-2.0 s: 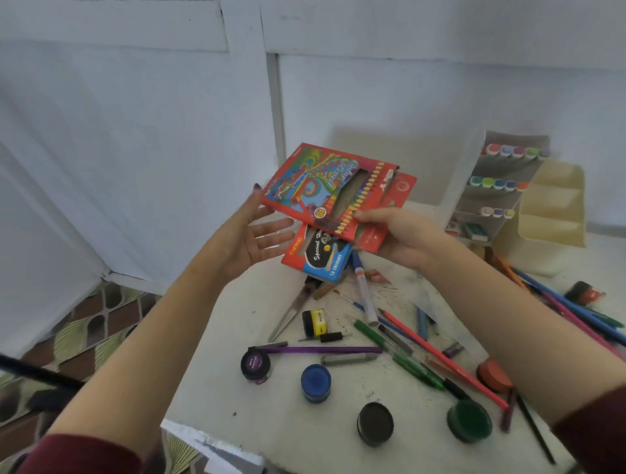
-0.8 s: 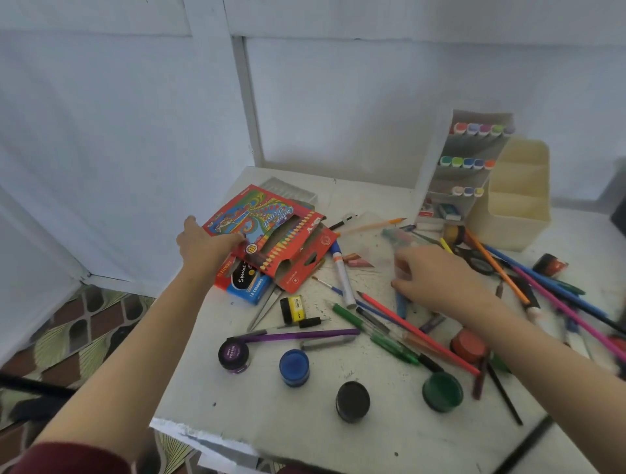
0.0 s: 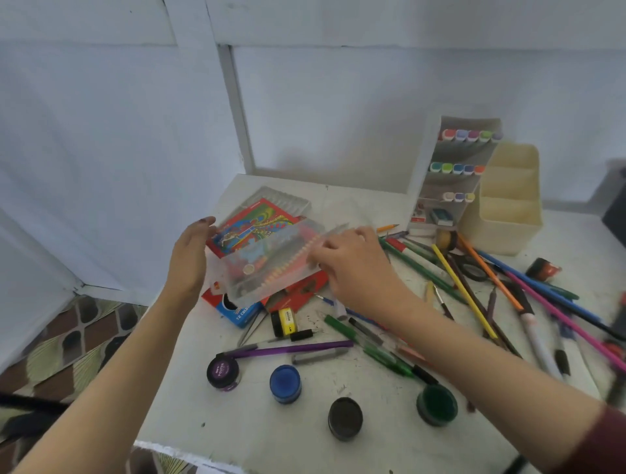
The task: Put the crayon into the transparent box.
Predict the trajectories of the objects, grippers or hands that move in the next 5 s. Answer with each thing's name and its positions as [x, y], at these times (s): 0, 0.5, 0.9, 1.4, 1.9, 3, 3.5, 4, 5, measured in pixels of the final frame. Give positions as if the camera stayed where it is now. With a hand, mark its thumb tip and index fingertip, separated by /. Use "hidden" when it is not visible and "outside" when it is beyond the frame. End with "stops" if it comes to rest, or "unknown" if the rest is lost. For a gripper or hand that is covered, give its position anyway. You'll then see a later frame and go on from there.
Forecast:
transparent plastic box: [284, 256] [288, 267] [293, 266] [286, 260] stops
light green paint jar: [504, 366] [504, 366] [504, 366] [504, 366] [504, 366] [496, 356] [488, 317] [456, 274] [456, 274]
small orange jar with black lid: [542, 271] [542, 271] [542, 271] [542, 271] [543, 271] [533, 259] [550, 234] stops
yellow pencil: [464, 291] hidden hidden hidden [481, 334] [472, 315] [503, 321] stops
orange pencil: [490, 273] [490, 273] [479, 262] [495, 273] [525, 299] [523, 294] stops
magenta pencil: [567, 321] [567, 321] [567, 321] [567, 321] [550, 292] [595, 294] [593, 310] stops
left hand: [209, 226]/[218, 217] [246, 226]/[253, 216] [343, 239]/[354, 226] [440, 315]/[444, 271] [460, 322]/[459, 265] [555, 370]/[541, 343] [526, 318]/[517, 301] [433, 261]/[448, 247] [470, 367]/[466, 340]
right hand: [329, 265]/[312, 267] [398, 260]/[391, 243] [425, 290]/[432, 258] [459, 318]/[447, 284] [555, 308]/[537, 282] [600, 320]/[567, 289] outside outside outside/[614, 304]

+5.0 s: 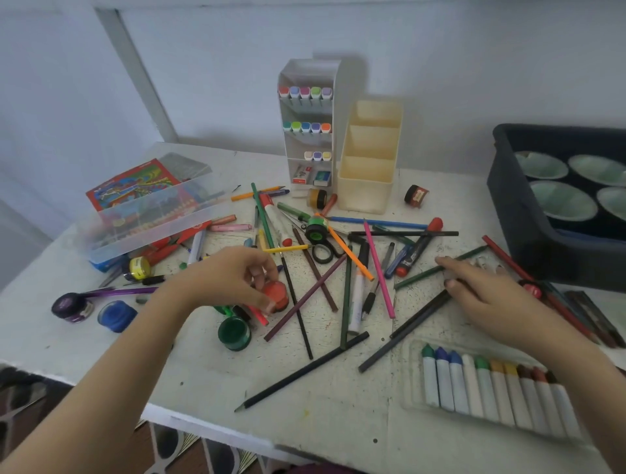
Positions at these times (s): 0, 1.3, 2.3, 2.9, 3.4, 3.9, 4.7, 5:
clear tray of crayons: [494, 389] [494, 389] [494, 389] [494, 389] [494, 389] [494, 389] [510, 387] [531, 381]
orange-red paint jar: [275, 296] [288, 266] stops
black-lidded jar with red label: [531, 291] [531, 291] [502, 293] [467, 272] [460, 266] [454, 260] stops
left hand: [277, 305]/[280, 282] [430, 326]/[460, 300] [502, 295]/[538, 282] [467, 263]/[501, 247] [476, 258]/[497, 250] [452, 322]/[473, 312] [483, 421]/[494, 336] [518, 423]/[515, 335]
right hand: [444, 278]/[431, 252] [535, 339]/[513, 298] [595, 358]/[570, 319] [598, 341]/[572, 308] [608, 360]/[587, 334] [584, 378]/[609, 387] [580, 444]/[581, 346] [614, 435]/[606, 340]

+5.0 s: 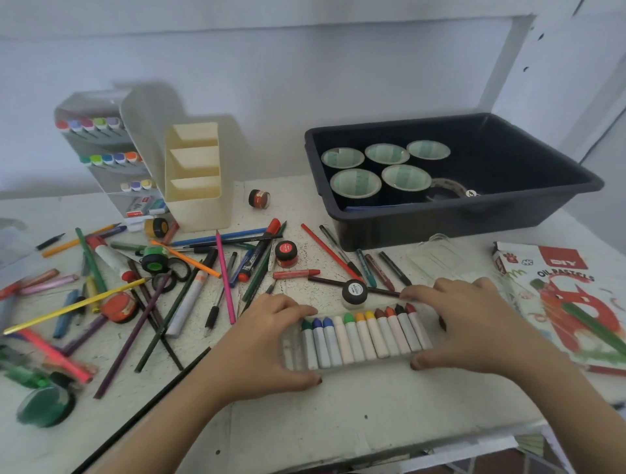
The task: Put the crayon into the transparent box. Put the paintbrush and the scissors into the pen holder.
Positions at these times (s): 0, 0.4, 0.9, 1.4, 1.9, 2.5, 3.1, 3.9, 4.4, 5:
clear tray of crayons: [362, 336] [366, 326] stops
thin black paintbrush: hidden hidden hidden [166, 339] [166, 339] [125, 310] [51, 270] [110, 159] [74, 169] [74, 169]
clear pen with black cap: hidden hidden hidden hidden [42, 293] [42, 293] [42, 293] [42, 293] [42, 293] [54, 300]
yellow pencil: [75, 305] [75, 305] [75, 305] [75, 305] [75, 305] [75, 305] [52, 322] [63, 348] stops
left hand: [326, 379]/[327, 303] [330, 361]/[322, 289] [306, 331]/[300, 279] [122, 334]/[132, 318] [14, 349]/[15, 331] [16, 311]/[17, 303] [36, 289]/[43, 284] [35, 286]/[40, 281] [55, 276]/[62, 271] [62, 303]/[91, 302]
right hand: [398, 357]/[391, 284] [400, 346]/[392, 278] [373, 330]/[359, 262] [236, 296]/[228, 282] [188, 326]/[201, 313] [124, 297]/[127, 296] [113, 270]/[115, 272] [205, 169]/[211, 168] [210, 210]/[217, 211] [174, 246]/[179, 248]

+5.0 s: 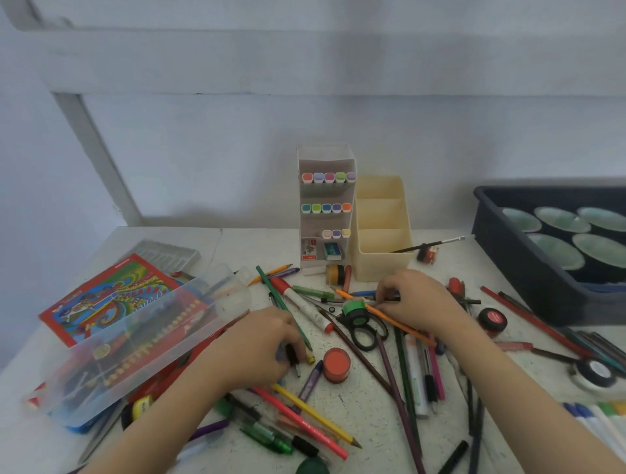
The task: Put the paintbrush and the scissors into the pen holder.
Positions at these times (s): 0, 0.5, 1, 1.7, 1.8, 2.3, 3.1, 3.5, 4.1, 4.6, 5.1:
clear pen with black cap: [291, 352] [281, 296] [334, 250] [342, 237] [358, 219] [396, 223] [412, 239] [418, 240] stops
clear pen with black cap: [386, 298] [394, 297] [412, 249] [428, 213] [417, 221] [418, 234] [426, 241] stops
orange pencil: [386, 318] [402, 312] [381, 332] stops
magenta pencil: [435, 369] [435, 369] [435, 369] [435, 369] [435, 369] [435, 369] [435, 369] [435, 369] [437, 342] [432, 323] [422, 376]
left hand: [289, 354]/[314, 356] [287, 281]/[296, 266] [295, 271]/[307, 264] [367, 258]/[378, 255] [374, 239]/[379, 237] [394, 229]/[393, 226] [403, 245]/[413, 235] [389, 250]/[400, 241] [380, 253]/[394, 241] [377, 259]/[390, 244] [362, 266]/[378, 249]
right hand: [373, 300]/[375, 301] [391, 293]/[390, 291] [401, 238]/[397, 259] [428, 210]/[433, 199] [415, 219]/[421, 207] [412, 223]/[413, 225] [482, 239]/[482, 238] [464, 311]/[456, 307] [435, 351]/[427, 341] [427, 354]/[425, 356] [409, 350]/[431, 366]

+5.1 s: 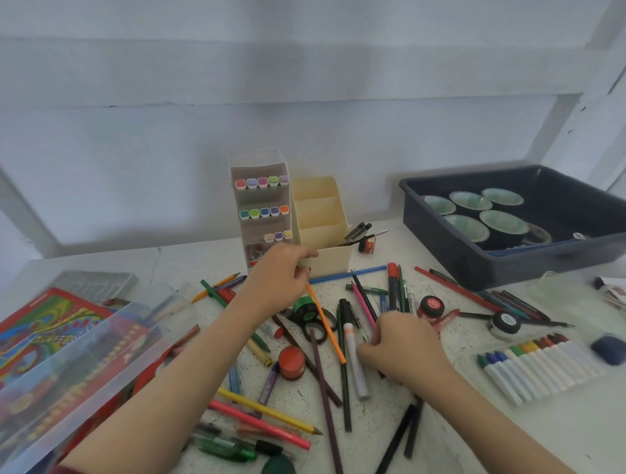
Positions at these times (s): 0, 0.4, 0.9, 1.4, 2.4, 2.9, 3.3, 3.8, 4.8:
thin black paintbrush: [411, 352] [411, 352] [411, 352] [411, 352] [414, 354] [369, 302] [337, 241] [344, 224] [368, 237]
clear pen with black cap: [372, 347] [331, 275] [322, 256] [336, 224] [350, 238] stops
clear pen with black cap: [246, 442] [246, 442] [246, 442] [246, 442] [246, 442] [246, 442] [246, 442] [246, 442] [207, 426]
left hand: [304, 263]/[318, 245] [313, 248]/[323, 254] [320, 248]/[326, 226] [263, 257]/[271, 239] [341, 293]/[354, 283] [374, 301]/[384, 298] [320, 272]/[330, 254] [215, 273]/[224, 256] [121, 429]/[137, 421]
right hand: [356, 334]/[376, 344] [336, 296]/[336, 293] [314, 251]/[315, 237] [337, 216]/[338, 204] [403, 347]/[422, 357] [373, 327]/[373, 331] [344, 218]/[342, 226] [351, 208]/[348, 220] [192, 436]/[203, 422]

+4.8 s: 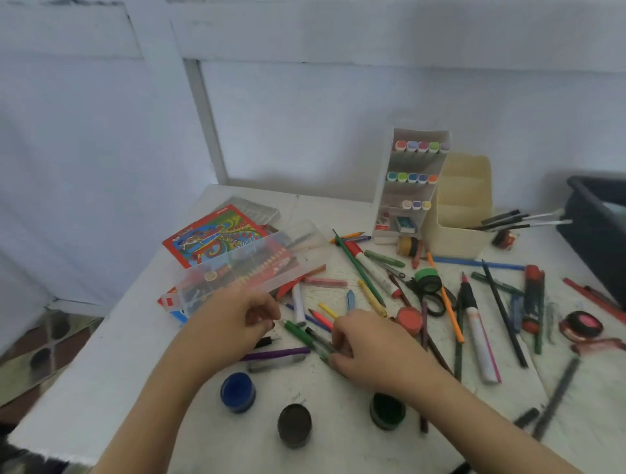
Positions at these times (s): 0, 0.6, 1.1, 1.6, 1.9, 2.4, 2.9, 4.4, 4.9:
clear pen with black cap: [328, 344] [355, 356] [392, 335] [428, 279] [440, 268] [507, 180] [487, 211] [505, 219] [505, 219]
clear pen with black cap: [259, 343] [269, 339] [301, 316] [395, 274] [433, 246] [441, 204] [473, 195] [496, 224] [496, 224]
left hand: [273, 318]/[287, 316] [263, 331]/[280, 321] [305, 313]/[316, 309] [368, 299]/[372, 286] [417, 276]/[437, 270] [441, 215]/[450, 206] [468, 203]/[475, 193] [342, 230]/[348, 232] [361, 227]/[368, 228]
right hand: [321, 344]/[328, 339] [328, 345]/[339, 347] [378, 307]/[380, 323] [429, 255]/[408, 258] [437, 248]/[423, 249] [506, 175]/[526, 141] [508, 204]/[501, 214] [392, 236]/[386, 238] [393, 235]/[384, 238]

